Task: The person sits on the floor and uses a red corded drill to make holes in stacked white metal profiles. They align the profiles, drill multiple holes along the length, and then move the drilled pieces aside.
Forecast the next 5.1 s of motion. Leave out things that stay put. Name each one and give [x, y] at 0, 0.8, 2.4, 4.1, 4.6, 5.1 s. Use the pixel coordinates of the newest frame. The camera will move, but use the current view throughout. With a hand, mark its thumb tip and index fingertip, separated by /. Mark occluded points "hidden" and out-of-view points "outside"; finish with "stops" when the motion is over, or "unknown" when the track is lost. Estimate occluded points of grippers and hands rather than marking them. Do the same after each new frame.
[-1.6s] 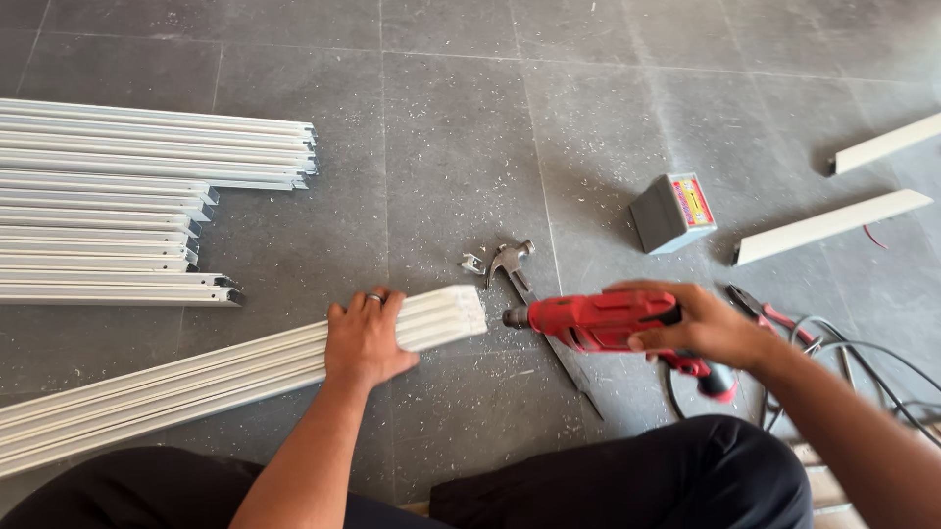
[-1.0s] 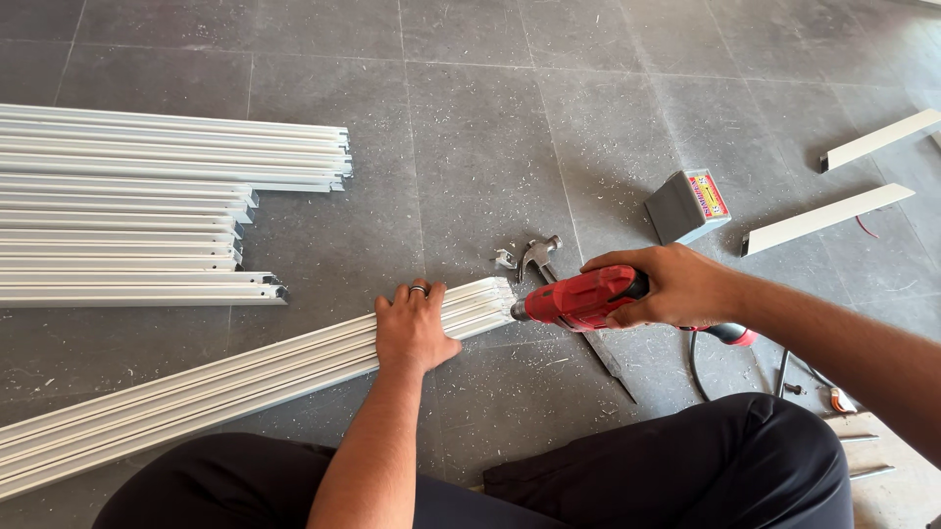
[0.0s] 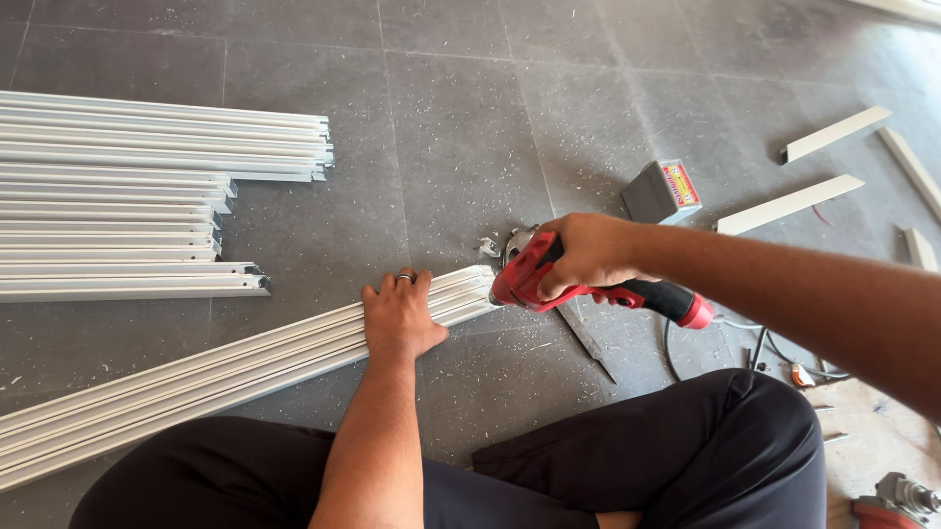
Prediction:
red corded drill: [551, 276] [542, 271] [586, 279] hidden [630, 254] [631, 228]
bundle of long grooved white profiles: [250, 367] [246, 364] [276, 336] outside [145, 330] [346, 123]
left hand: [432, 333]/[421, 281] [434, 329]/[424, 280] [427, 343]/[413, 286] [182, 353]/[173, 306] [252, 343]/[207, 288] [427, 264]/[398, 228]
right hand: [542, 297]/[530, 267] [544, 292]/[525, 262] [601, 279]/[571, 283] unknown

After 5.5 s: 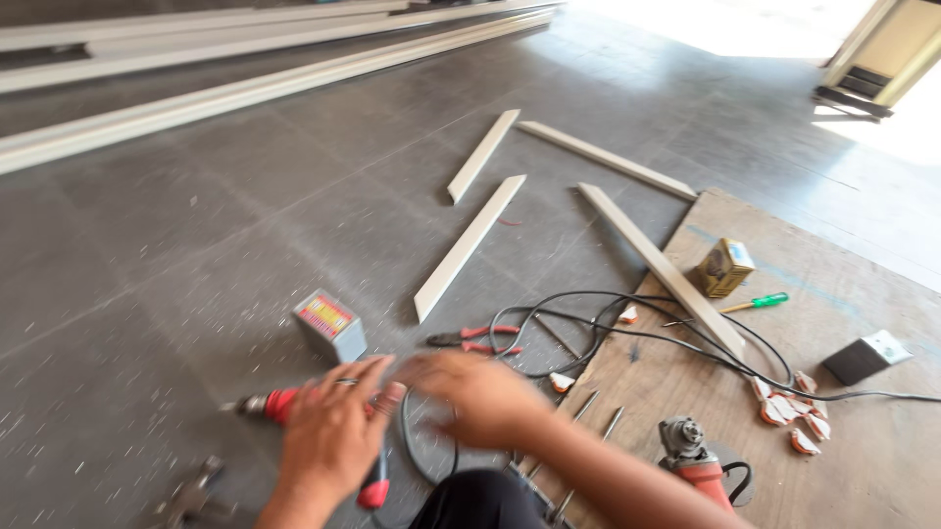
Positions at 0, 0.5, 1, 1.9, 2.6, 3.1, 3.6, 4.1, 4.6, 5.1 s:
short mitred white profile: [469, 247] [489, 237] [495, 226] [479, 149] [470, 231] [480, 227] [466, 223] [213, 304] [25, 527] outside
longer mitred white profile: [662, 267] [681, 272] [688, 154] [706, 145] [665, 207] [525, 163] [520, 157] [354, 166] [100, 452] [117, 434]
short mitred white profile: [482, 154] [482, 154] [482, 154] [482, 154] [482, 154] [482, 154] [533, 167] [341, 192] [94, 468] [101, 454]
longer mitred white profile: [606, 159] [606, 159] [606, 159] [606, 159] [606, 159] [606, 159] [577, 296] [361, 335] [181, 520] [235, 491]
left hand: [400, 398]/[385, 358] [448, 329]/[414, 297] [452, 316]/[429, 291] [446, 207]/[435, 203] [423, 304]/[408, 300] [449, 308]/[433, 312] [464, 295]/[447, 314] [172, 479]/[166, 458] outside outside
right hand: [441, 423]/[418, 378] [734, 348]/[769, 340] [718, 233]/[744, 225] [753, 181]/[759, 171] [709, 253]/[706, 256] [533, 208]/[586, 202] [532, 224]/[543, 240] [319, 308]/[314, 314] outside outside

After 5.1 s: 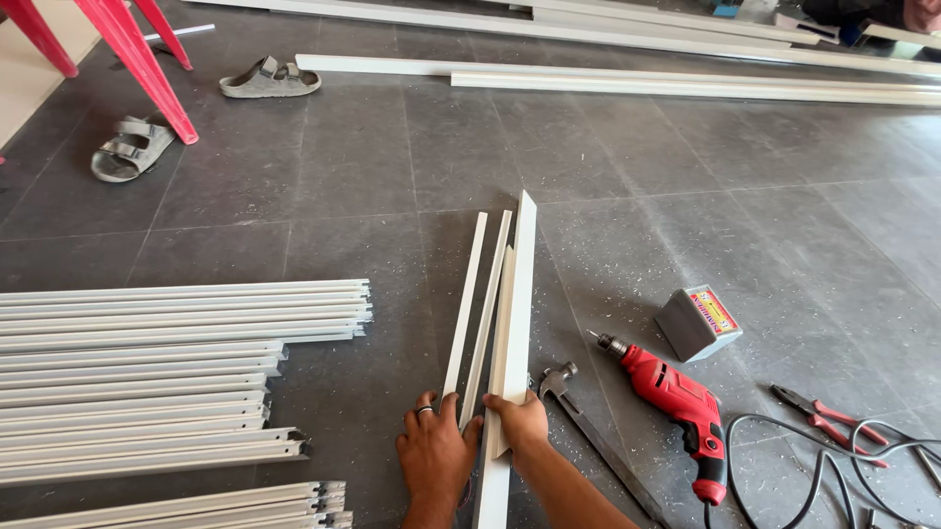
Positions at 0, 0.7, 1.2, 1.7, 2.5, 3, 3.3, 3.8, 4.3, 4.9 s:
short mitred white profile: [465, 312] [457, 304] [454, 334] [457, 320] [459, 297] [402, 504] outside outside outside outside
longer mitred white profile: [519, 309] [531, 307] [517, 269] [512, 291] [489, 306] outside outside outside outside outside
short mitred white profile: [487, 316] [481, 313] [485, 326] [474, 321] [476, 301] outside outside outside outside outside
longer mitred white profile: [498, 389] [521, 377] [494, 375] [479, 340] [477, 318] outside outside outside outside outside
metal claw hammer: [591, 436] [591, 436] [591, 436] [591, 436] [573, 432] [601, 457] stops
left hand: [478, 423]/[449, 394] [458, 386]/[459, 410] [462, 451]/[454, 461] [473, 451]/[438, 394] [473, 398]/[418, 365] outside/[353, 495] outside/[310, 523] outside outside/[447, 484] outside
right hand: [487, 398]/[505, 395] [510, 372]/[508, 376] [491, 336]/[497, 340] [493, 358]/[484, 364] [561, 445]/[561, 427] [652, 400]/[627, 404] [580, 461]/[565, 452] [579, 479]/[566, 464] [565, 483]/[542, 468] [544, 504]/[547, 503]

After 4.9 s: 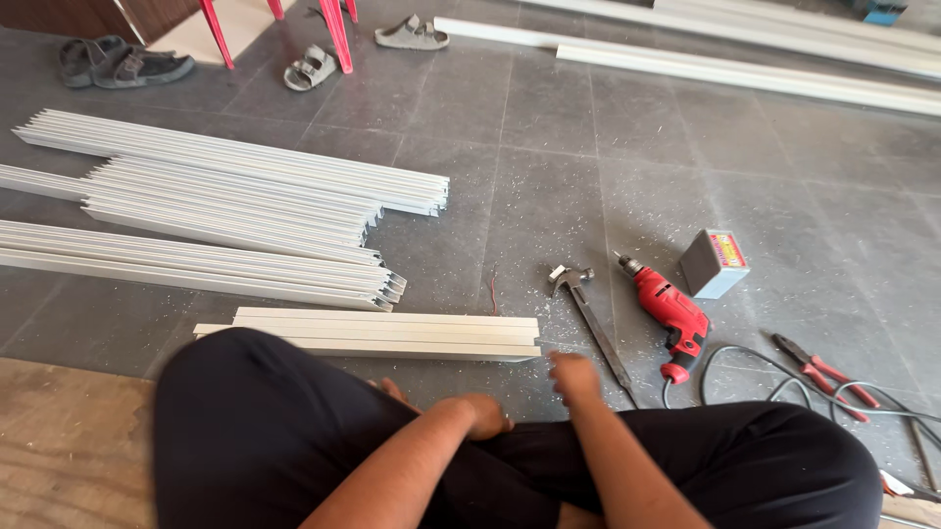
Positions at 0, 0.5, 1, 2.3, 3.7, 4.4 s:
short mitred white profile: [385, 316] [408, 306] [392, 319] [370, 326] stops
longer mitred white profile: [370, 350] [412, 335] [371, 347] [349, 355] stops
short mitred white profile: [385, 326] [410, 316] [389, 330] [368, 337] stops
longer mitred white profile: [370, 338] [412, 326] [371, 337] [351, 345] stops
left hand: [508, 416]/[495, 411] [365, 351]/[343, 322] [464, 371]/[467, 302] [468, 368]/[465, 313] [460, 365]/[464, 314] [457, 364]/[464, 314]
right hand: [547, 352]/[552, 361] [518, 431]/[523, 427] [569, 360]/[579, 336] [551, 334]/[539, 330] [512, 330]/[546, 320] [543, 359]/[548, 343]

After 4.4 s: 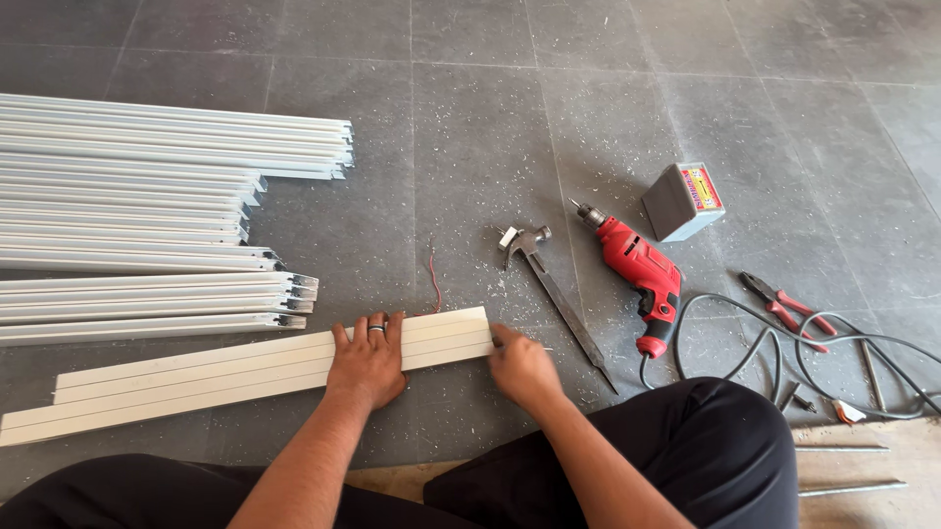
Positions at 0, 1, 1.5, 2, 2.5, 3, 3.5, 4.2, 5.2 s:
red corded drill: [640, 263] [640, 263] [640, 263] [628, 265] [718, 174] [624, 267] [560, 324] [557, 326] [519, 333]
left hand: [398, 377]/[395, 312] [397, 373]/[396, 310] [403, 377]/[398, 308] [426, 382]/[401, 304] [425, 376]/[405, 316] [423, 377]/[406, 318] stops
right hand: [497, 349]/[499, 326] [461, 337]/[498, 302] [538, 285]/[566, 268] [664, 259]/[646, 278] [758, 217]/[705, 212] [646, 307]/[620, 233] [584, 367]/[546, 292] [574, 359]/[550, 296] [548, 369]/[509, 315]

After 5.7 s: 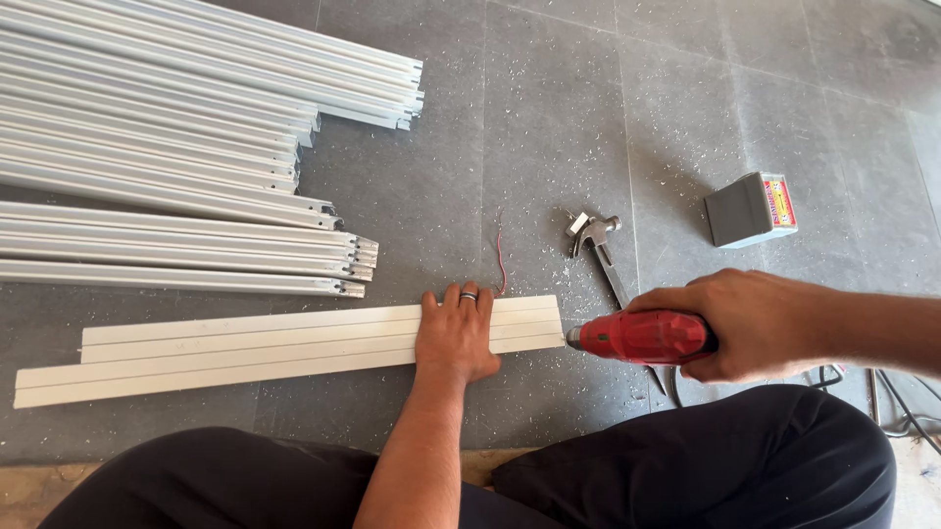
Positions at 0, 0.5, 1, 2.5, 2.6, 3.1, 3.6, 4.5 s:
red corded drill: [647, 336] [645, 340] [646, 350] [649, 341] [672, 318] [678, 322] [668, 319] [656, 315]
right hand: [688, 381]/[624, 315] [695, 378]/[626, 313] [693, 387]/[627, 325] [705, 376]/[630, 313] [724, 362]/[664, 291] [710, 365]/[668, 287] [689, 362]/[655, 286] [685, 355]/[649, 281]

